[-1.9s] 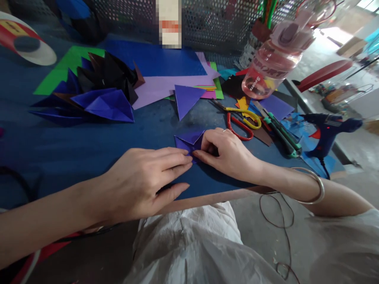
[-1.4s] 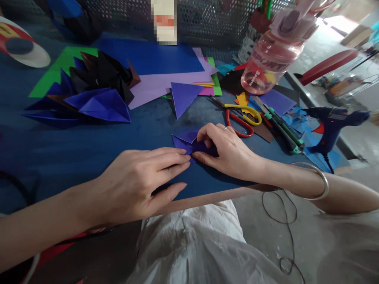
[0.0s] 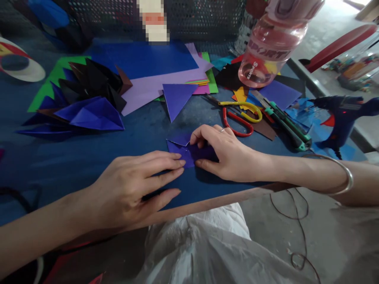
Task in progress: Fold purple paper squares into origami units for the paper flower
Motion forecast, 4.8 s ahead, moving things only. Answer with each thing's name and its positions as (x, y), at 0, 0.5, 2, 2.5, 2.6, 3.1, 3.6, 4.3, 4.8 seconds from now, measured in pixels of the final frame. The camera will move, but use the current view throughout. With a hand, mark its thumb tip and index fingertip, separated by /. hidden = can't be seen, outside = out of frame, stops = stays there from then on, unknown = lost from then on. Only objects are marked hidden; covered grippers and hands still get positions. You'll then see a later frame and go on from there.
purple origami paper square: (188, 151) (189, 149) (187, 160) (187, 162) (186, 163) (184, 163) (182, 159) (178, 158) (181, 153)
left hand: (172, 186)/(185, 175) (165, 185)/(181, 178) (167, 183)/(179, 168) (168, 182)/(177, 168) (168, 182)/(177, 169) (169, 194)/(180, 180) (171, 198)/(181, 183) (167, 193)/(176, 186) (178, 203)/(191, 175)
right hand: (201, 160)/(194, 147) (211, 157)/(198, 150) (206, 151)/(182, 158) (205, 164)/(187, 163) (204, 171)/(190, 166) (202, 186)/(200, 178) (187, 165)/(194, 166) (182, 159)/(192, 162) (185, 157)/(188, 152)

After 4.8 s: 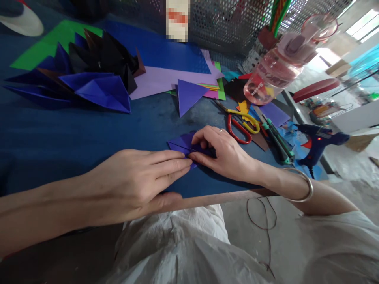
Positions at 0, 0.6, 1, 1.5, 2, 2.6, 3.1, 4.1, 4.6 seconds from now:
purple origami paper square: (188, 148) (191, 149) (191, 148) (191, 150) (191, 149) (192, 150) (191, 149) (191, 149) (163, 126)
left hand: (180, 194)/(196, 170) (181, 194)/(192, 174) (185, 196)/(190, 174) (178, 196)/(189, 175) (171, 199)/(190, 176) (167, 204)/(190, 176) (155, 177)/(177, 167) (157, 143)/(172, 142) (165, 140)/(167, 121)
right hand: (190, 152)/(193, 148) (195, 156)/(198, 137) (190, 164)/(195, 137) (199, 160)/(194, 134) (210, 155)/(196, 135) (214, 154)/(198, 136) (213, 140)/(200, 132) (189, 162)/(192, 133) (172, 140)/(143, 95)

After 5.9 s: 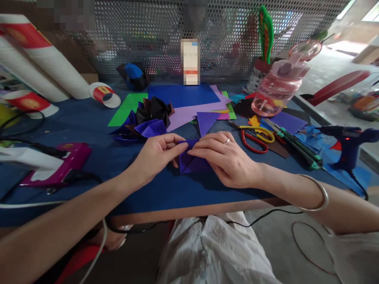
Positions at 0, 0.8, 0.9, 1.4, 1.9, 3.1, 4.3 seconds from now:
purple origami paper square: (191, 158) (191, 154) (190, 155) (195, 159) (199, 159) (205, 160) (199, 162)
left hand: (195, 146)/(188, 145) (191, 146)/(185, 142) (192, 146)/(186, 143) (195, 148)/(187, 146) (189, 154)/(197, 146) (201, 177)/(202, 175) (199, 185)/(184, 172)
right hand: (210, 159)/(188, 155) (202, 161)/(200, 161) (202, 161)/(197, 162) (208, 171)/(201, 172) (213, 170)/(211, 174) (217, 170)/(220, 176) (219, 161)/(216, 168)

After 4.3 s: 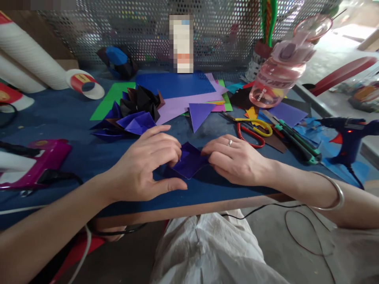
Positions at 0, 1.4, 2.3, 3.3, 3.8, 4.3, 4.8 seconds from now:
purple origami paper square: (188, 160) (194, 148) (191, 147) (198, 171) (197, 184) (187, 163) (188, 138)
left hand: (188, 186)/(172, 171) (188, 152)/(178, 147) (177, 146)/(175, 138) (191, 162)/(187, 147) (197, 163)/(189, 172) (190, 144)/(174, 151) (184, 148)/(193, 135)
right hand: (211, 159)/(208, 166) (210, 162)/(216, 145) (204, 151)/(210, 150) (196, 160)/(204, 169) (196, 171)/(205, 183) (199, 156)/(211, 166) (200, 146)/(206, 152)

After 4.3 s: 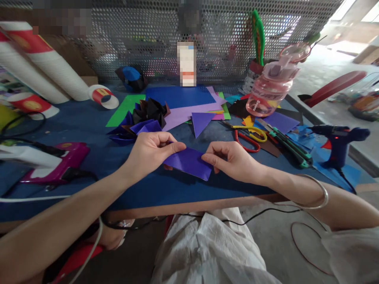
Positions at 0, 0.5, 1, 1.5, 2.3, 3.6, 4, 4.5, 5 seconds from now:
purple origami paper square: (189, 163) (190, 141) (196, 158) (196, 155) (194, 167) (191, 157) (188, 148) (187, 154) (191, 160)
left hand: (192, 146)/(179, 153) (187, 148)/(195, 139) (200, 159)/(195, 155) (196, 155)/(193, 150) (195, 159)/(191, 168) (190, 145)/(184, 149) (182, 139)/(178, 143) (180, 137)/(182, 143) (161, 144)/(168, 135)
right hand: (199, 157)/(210, 166) (201, 148)/(206, 154) (197, 162)/(203, 163) (205, 156)/(203, 159) (219, 161)/(192, 157) (207, 151)/(198, 153) (210, 153)/(200, 140) (207, 153)/(206, 154) (207, 164)/(208, 170)

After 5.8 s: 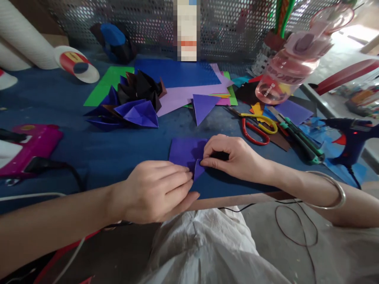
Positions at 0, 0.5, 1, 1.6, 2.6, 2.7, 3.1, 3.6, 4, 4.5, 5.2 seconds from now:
purple origami paper square: (189, 157) (188, 158) (190, 160) (194, 158) (195, 153) (195, 151) (196, 154) (195, 142) (190, 121) (206, 112) (205, 120)
left hand: (197, 193)/(193, 192) (187, 198)/(185, 201) (172, 170)/(193, 168) (193, 159)/(189, 157) (196, 172)/(194, 133) (196, 172)/(196, 133) (193, 169)/(191, 142) (194, 152)/(192, 137) (197, 123)/(185, 105) (200, 115)/(187, 90) (192, 122)/(204, 107)
right hand: (199, 162)/(206, 164) (198, 162)/(203, 160) (204, 162)/(199, 166) (204, 161)/(200, 165) (201, 162)/(202, 127) (200, 163)/(201, 126) (200, 165)/(195, 122) (191, 162)/(192, 139) (186, 143)/(192, 135) (208, 132)/(210, 131) (205, 136)/(210, 136)

